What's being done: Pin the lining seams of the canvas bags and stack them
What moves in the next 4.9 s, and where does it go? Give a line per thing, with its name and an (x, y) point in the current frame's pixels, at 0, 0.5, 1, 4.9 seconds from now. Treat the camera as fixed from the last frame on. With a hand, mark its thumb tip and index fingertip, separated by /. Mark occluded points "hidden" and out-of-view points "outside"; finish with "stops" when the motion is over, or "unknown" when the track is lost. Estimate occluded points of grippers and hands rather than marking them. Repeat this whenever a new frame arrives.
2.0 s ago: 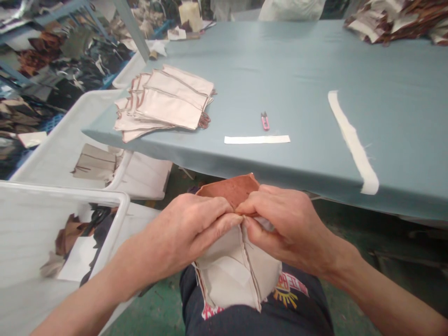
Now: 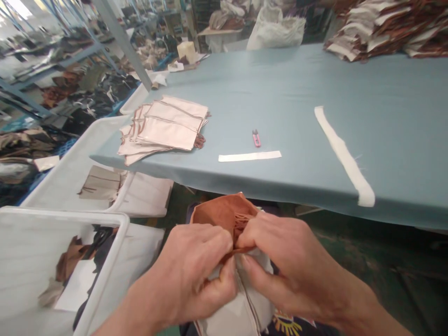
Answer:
cream canvas bag with brown lining: (234, 275) (218, 243) (228, 264) hidden
cream canvas bag with brown lining: (174, 124) (174, 124) (174, 124) (188, 154)
right hand: (249, 256)/(249, 266) (249, 290)/(260, 311) (270, 213)/(246, 231) (224, 167)/(240, 145)

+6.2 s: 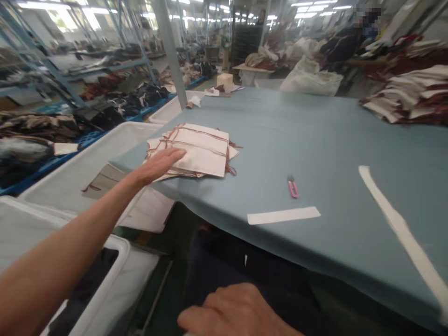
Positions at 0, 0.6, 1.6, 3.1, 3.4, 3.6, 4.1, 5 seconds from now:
left hand: (189, 153)/(190, 156) (246, 290)/(261, 282) (269, 327)/(270, 329) (224, 286)/(231, 295) (232, 304)/(236, 310) (224, 301)/(230, 304) outside outside
right hand: outside/(190, 327) (346, 324)/(319, 318) outside outside outside outside outside outside

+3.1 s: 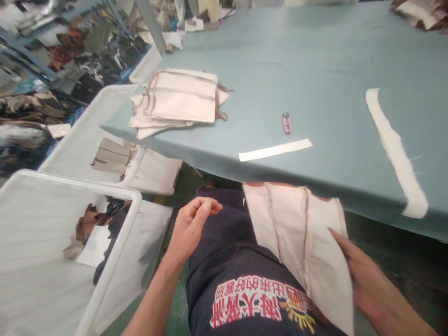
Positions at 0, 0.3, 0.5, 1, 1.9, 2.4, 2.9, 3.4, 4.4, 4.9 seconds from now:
cream canvas bag with brown lining: (305, 243) (269, 257) (263, 265) (274, 255) (256, 242) (264, 249) (256, 242) (251, 229) (251, 240) (250, 231)
left hand: (210, 200)/(219, 208) (219, 213)/(225, 219) (214, 214)/(222, 218) (236, 247)/(240, 246) (252, 245)/(259, 258) (252, 237)/(259, 255) (250, 230)/(253, 244) (251, 229)/(260, 240) (246, 225)/(247, 242) (231, 206)/(233, 226)
right hand: (311, 230)/(301, 245) (305, 293)/(300, 291) (288, 283)/(293, 295) (303, 261)/(284, 249) (270, 248)/(271, 248) (255, 233)/(268, 241) (259, 225)/(261, 234) (269, 221)/(272, 238) (252, 229)/(255, 235) (278, 198)/(273, 199)

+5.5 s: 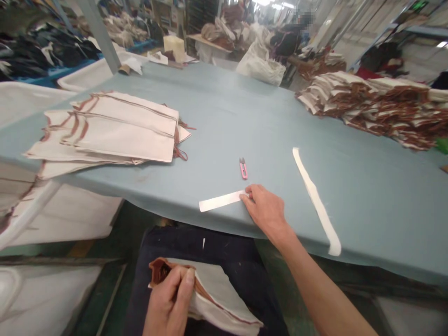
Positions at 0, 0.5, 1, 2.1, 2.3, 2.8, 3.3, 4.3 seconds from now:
cream canvas bag with brown lining: (210, 295) (212, 309) (228, 335) outside outside outside outside outside
short white fabric strip: (230, 199) (238, 197) (298, 241) (280, 306) (275, 308) (210, 303) (192, 316) outside
left hand: (189, 272)/(191, 299) (188, 280)/(188, 309) (223, 275)/(221, 282) (252, 308)/(256, 296) (248, 315)/(257, 306) (211, 328)/(191, 326) (198, 330)/(185, 322) outside
right hand: (246, 196)/(246, 195) (263, 199)/(260, 198) (303, 235)/(298, 240) (295, 318)/(281, 313) (287, 323)/(274, 316) (229, 334)/(228, 273) (205, 330)/(194, 306) outside

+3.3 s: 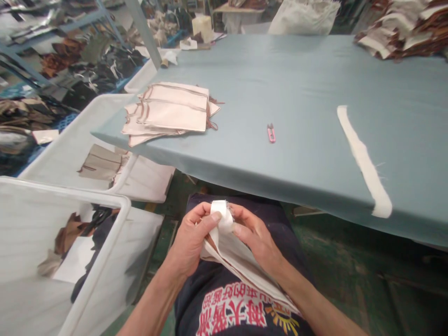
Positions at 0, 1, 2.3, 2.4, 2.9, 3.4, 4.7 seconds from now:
cream canvas bag with brown lining: (238, 259) (229, 281) (237, 263) (239, 265) (240, 262) (236, 251) (227, 250)
short white fabric strip: (221, 214) (239, 247) (248, 235) (247, 233) (250, 235) (255, 233) (264, 248)
left hand: (224, 214)/(217, 220) (231, 259)/(226, 261) (245, 234)/(239, 248) (245, 233)/(239, 247) (250, 233)/(248, 244) (229, 222)/(234, 225) (233, 226)/(239, 254)
right hand: (230, 222)/(223, 216) (242, 219)/(234, 238) (244, 228)/(248, 240) (244, 226)/(249, 239) (248, 231)/(252, 243) (252, 225)/(257, 238) (261, 240)/(271, 258)

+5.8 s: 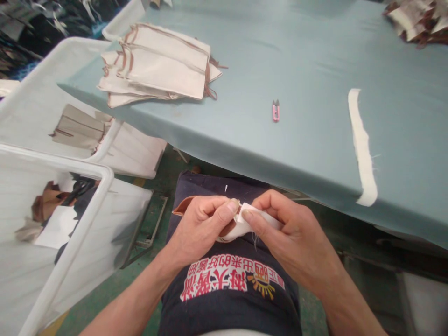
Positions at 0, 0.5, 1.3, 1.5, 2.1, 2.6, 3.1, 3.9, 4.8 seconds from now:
cream canvas bag with brown lining: (227, 229) (229, 223) (229, 215) (233, 213) (228, 227) (230, 229) (227, 228) (243, 239) (235, 235)
short white fabric strip: (253, 218) (252, 213) (256, 229) (260, 233) (265, 246) (247, 245) (255, 246) (253, 262) (251, 258)
left hand: (241, 202)/(221, 231) (235, 201)/(222, 229) (234, 221)/(239, 231) (237, 222)/(238, 231) (233, 223)/(236, 232) (238, 215)/(224, 235) (228, 197)/(214, 218) (226, 218)/(214, 238) (219, 220)/(229, 215)
right hand: (245, 210)/(254, 225) (242, 206)/(254, 216) (242, 214)/(250, 220) (246, 215)/(246, 221) (241, 220)/(250, 223) (236, 231)/(240, 228) (288, 251)/(285, 258) (216, 241)/(250, 227) (235, 218)/(241, 228)

